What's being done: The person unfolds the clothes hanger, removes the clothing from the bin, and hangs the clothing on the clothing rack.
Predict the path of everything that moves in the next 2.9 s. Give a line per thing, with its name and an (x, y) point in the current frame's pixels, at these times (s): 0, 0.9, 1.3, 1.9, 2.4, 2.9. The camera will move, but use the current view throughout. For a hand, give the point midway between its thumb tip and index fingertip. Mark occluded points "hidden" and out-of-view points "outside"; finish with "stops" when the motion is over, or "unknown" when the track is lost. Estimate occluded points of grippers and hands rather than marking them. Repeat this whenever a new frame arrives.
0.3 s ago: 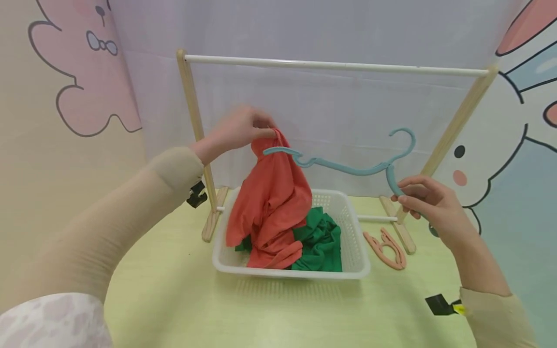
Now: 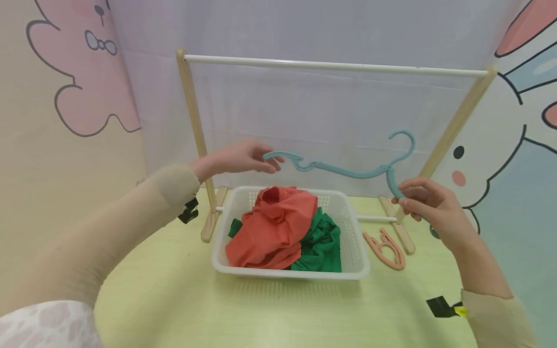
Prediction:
coral red T-shirt: (272, 229) (269, 220) (267, 201) (271, 226) (269, 231) (266, 209)
left hand: (278, 168) (266, 169) (261, 117) (277, 175) (277, 209) (264, 156)

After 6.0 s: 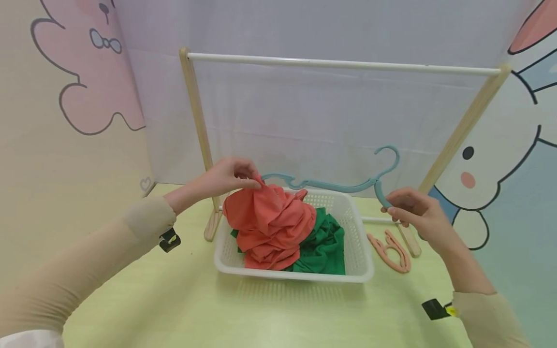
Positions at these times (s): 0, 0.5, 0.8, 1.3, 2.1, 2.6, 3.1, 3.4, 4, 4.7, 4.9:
coral red T-shirt: (272, 223) (271, 219) (271, 219) (269, 209) (273, 194) (277, 193) (273, 198) (273, 198) (273, 201) (271, 201) (266, 204)
blue folding clothes hanger: (373, 181) (376, 172) (355, 169) (332, 159) (355, 150) (352, 144) (339, 144) (333, 146) (324, 147) (310, 143) (292, 141)
left hand: (257, 185) (258, 175) (272, 176) (288, 162) (249, 137) (246, 157) (265, 148) (269, 140) (283, 150) (285, 154) (269, 154)
right hand: (389, 207) (389, 198) (370, 192) (344, 183) (364, 176) (361, 170) (350, 170) (343, 171) (334, 171) stops

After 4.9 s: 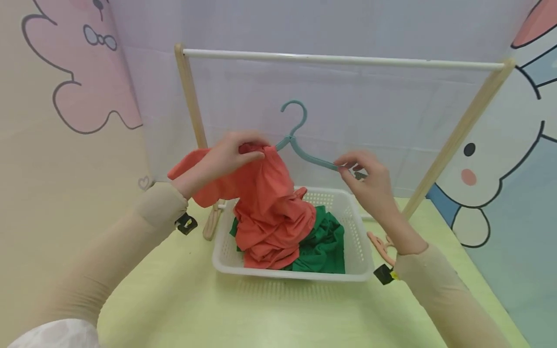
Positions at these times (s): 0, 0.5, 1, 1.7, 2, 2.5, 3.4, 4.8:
coral red T-shirt: (265, 203) (261, 208) (257, 213) (256, 208) (258, 206) (259, 207) (266, 204) (272, 203)
blue folding clothes hanger: (291, 139) (257, 145) (233, 151) (222, 150) (225, 150) (228, 151) (235, 152) (253, 150)
left hand: (267, 152) (238, 162) (219, 171) (210, 172) (214, 172) (214, 171) (219, 172) (232, 168)
right hand: (336, 165) (297, 189) (262, 196) (300, 194) (314, 179) (318, 178) (339, 169) (331, 168)

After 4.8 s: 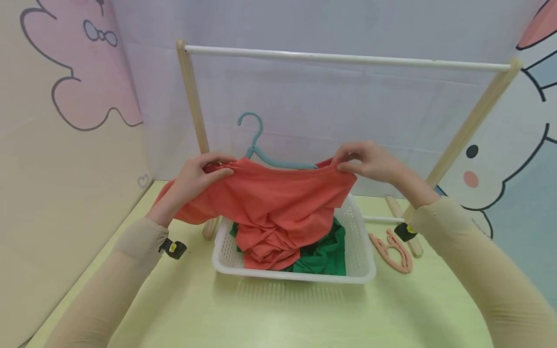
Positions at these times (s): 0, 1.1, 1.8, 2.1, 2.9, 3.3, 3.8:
coral red T-shirt: (273, 203) (278, 198) (293, 186) (299, 184) (304, 177) (310, 179) (310, 179)
blue folding clothes hanger: (254, 149) (270, 136) (307, 111) (316, 104) (335, 92) (343, 98) (343, 99)
left hand: (233, 167) (247, 153) (241, 134) (242, 132) (236, 134) (223, 145) (213, 147)
right hand: (333, 168) (315, 160) (356, 135) (366, 129) (386, 117) (392, 124) (392, 125)

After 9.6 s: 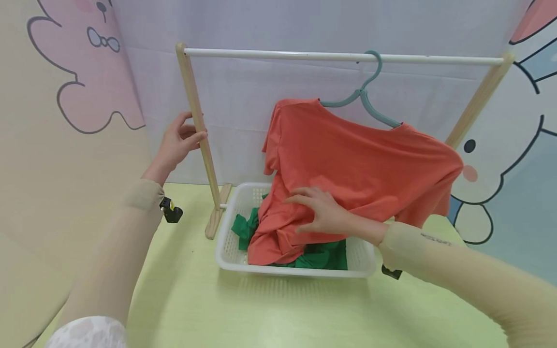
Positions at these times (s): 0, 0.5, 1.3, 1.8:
right hand: (287, 217) (294, 229) (305, 202) (320, 174)

